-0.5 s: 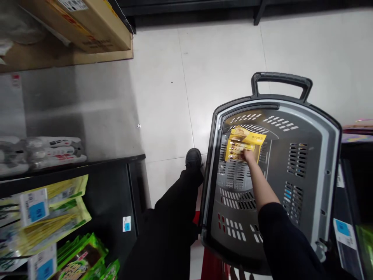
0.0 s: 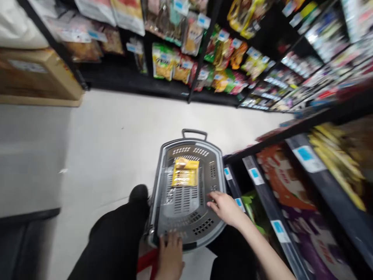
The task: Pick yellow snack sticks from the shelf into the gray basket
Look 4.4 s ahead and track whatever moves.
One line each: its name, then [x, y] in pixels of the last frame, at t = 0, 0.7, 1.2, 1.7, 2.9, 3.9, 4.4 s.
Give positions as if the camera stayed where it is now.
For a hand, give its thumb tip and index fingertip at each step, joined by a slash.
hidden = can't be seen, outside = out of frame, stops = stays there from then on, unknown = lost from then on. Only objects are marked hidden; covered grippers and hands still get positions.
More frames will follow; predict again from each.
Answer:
yellow snack stick: hidden [348, 179] [262, 242] [221, 246] [226, 262] [227, 256] [227, 253]
left hand: [182, 263]/[186, 240] [181, 279]/outside [213, 275]/[219, 255] outside/[213, 263] [213, 263]/[209, 273] [212, 267]/[212, 247] [208, 246]/[209, 237]
right hand: [210, 203]/[207, 199] [357, 190]/[352, 192] [255, 268]/[249, 253] [213, 261]/[214, 247] [252, 253]/[246, 244] [249, 255]/[245, 241] [253, 261]/[244, 243]

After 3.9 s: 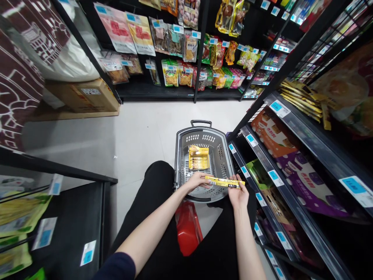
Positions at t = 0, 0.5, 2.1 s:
yellow snack stick: [224, 182] [223, 180] [215, 168]
left hand: [212, 183]/[214, 178] [210, 175]/[211, 174] [203, 203]/[202, 199]
right hand: [240, 181]/[238, 176] [241, 182]/[236, 175] [222, 166]/[224, 166]

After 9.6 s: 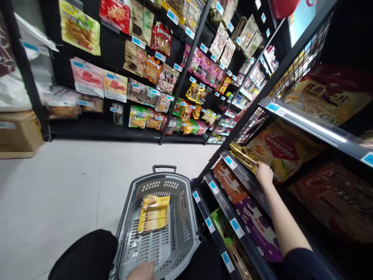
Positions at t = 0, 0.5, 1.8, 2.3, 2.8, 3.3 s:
yellow snack stick: [246, 159] [183, 229] [188, 263] [187, 257] [189, 249] [190, 250]
right hand: [255, 165]/[256, 166] [186, 252]/[181, 255] [204, 246]/[202, 247] [208, 245]/[205, 242] [204, 245]/[203, 245] [206, 245]/[204, 246]

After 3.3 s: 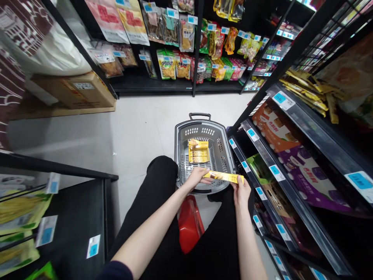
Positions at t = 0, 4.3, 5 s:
yellow snack stick: hidden [332, 178] outside
right hand: [239, 176]/[237, 176] [319, 178]/[297, 172] outside

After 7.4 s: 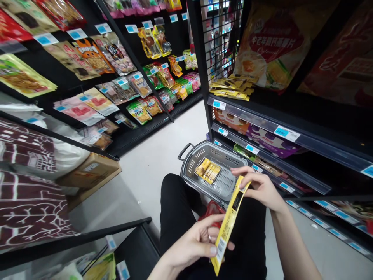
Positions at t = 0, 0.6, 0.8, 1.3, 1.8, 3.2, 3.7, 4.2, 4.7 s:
yellow snack stick: [229, 223] [233, 209] [233, 209] [233, 213] [235, 216] [203, 160] hidden hidden hidden
left hand: [219, 255]/[228, 217] [215, 231]/[223, 225] [214, 235]/[223, 229] [213, 241]/[223, 231] [209, 241]/[208, 221] [192, 155]/[193, 155] [198, 162]/[198, 162] [197, 163]/[197, 163] [197, 160]/[200, 161]
right hand: [240, 192]/[241, 190] [248, 182]/[249, 187] [247, 183]/[248, 188] [249, 185]/[249, 187] [258, 203]/[260, 206] [211, 163]/[214, 166] unknown

